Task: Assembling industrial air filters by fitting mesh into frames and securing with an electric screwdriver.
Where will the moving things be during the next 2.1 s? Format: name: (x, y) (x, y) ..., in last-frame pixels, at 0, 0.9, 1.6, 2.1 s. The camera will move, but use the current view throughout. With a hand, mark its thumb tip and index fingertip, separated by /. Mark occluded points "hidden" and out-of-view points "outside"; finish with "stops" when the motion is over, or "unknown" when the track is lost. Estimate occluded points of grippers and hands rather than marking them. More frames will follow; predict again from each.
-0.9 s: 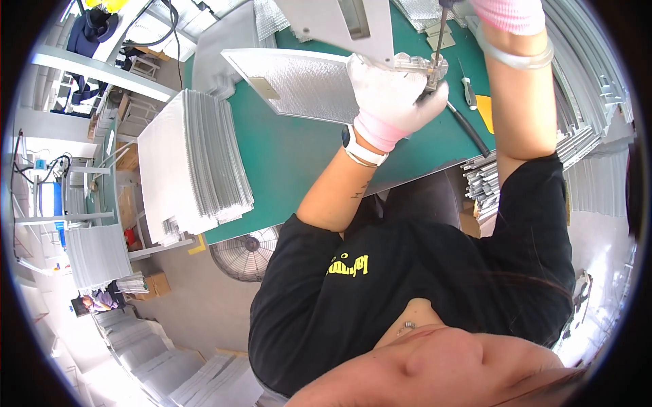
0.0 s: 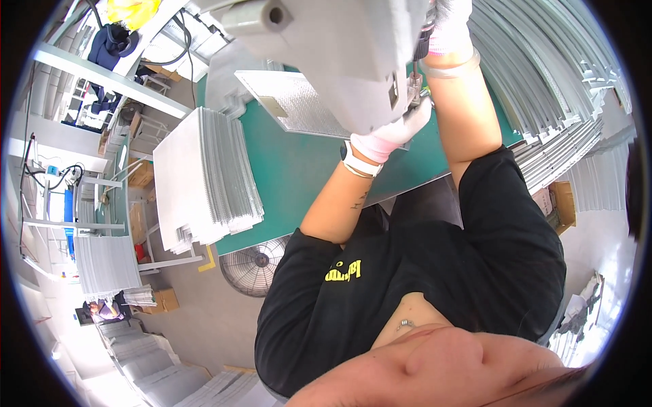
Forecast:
aluminum-framed mesh filter: (304, 105) (347, 189) (388, 202) (388, 202)
electric screwdriver with gray screw-feeder attachment: (367, 46) (452, 42) (334, 55) (364, 66)
left hand: (429, 100)/(417, 93) (338, 211)/(331, 199) (341, 110)/(330, 78) (330, 122)/(324, 79)

